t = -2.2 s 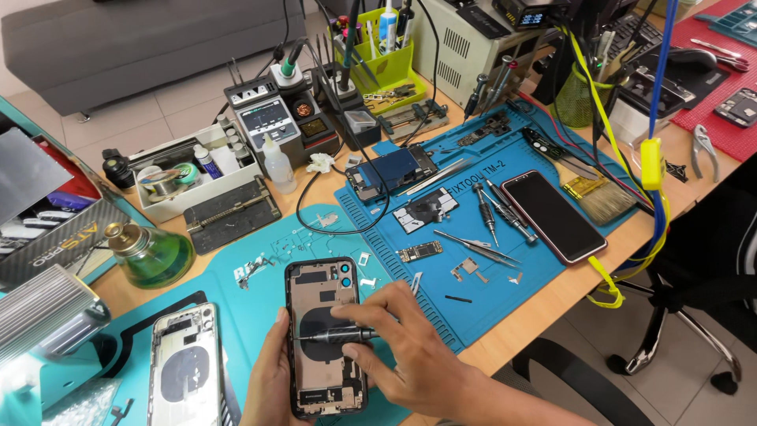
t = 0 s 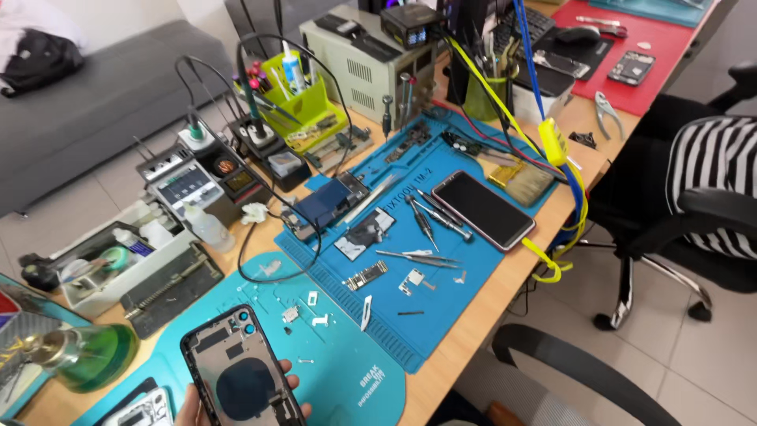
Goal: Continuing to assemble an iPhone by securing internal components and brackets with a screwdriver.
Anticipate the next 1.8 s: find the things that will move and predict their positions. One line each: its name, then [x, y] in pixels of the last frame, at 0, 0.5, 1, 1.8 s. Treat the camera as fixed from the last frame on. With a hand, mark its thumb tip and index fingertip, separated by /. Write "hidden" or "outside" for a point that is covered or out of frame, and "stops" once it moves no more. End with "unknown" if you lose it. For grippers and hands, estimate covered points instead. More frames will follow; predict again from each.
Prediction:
black iPhone rear housing: [241, 379] [241, 380] [258, 385] [240, 391]
left hand: [188, 384]/[258, 359] [187, 388]/[259, 359] [207, 387]/[268, 347] [187, 399]/[255, 347]

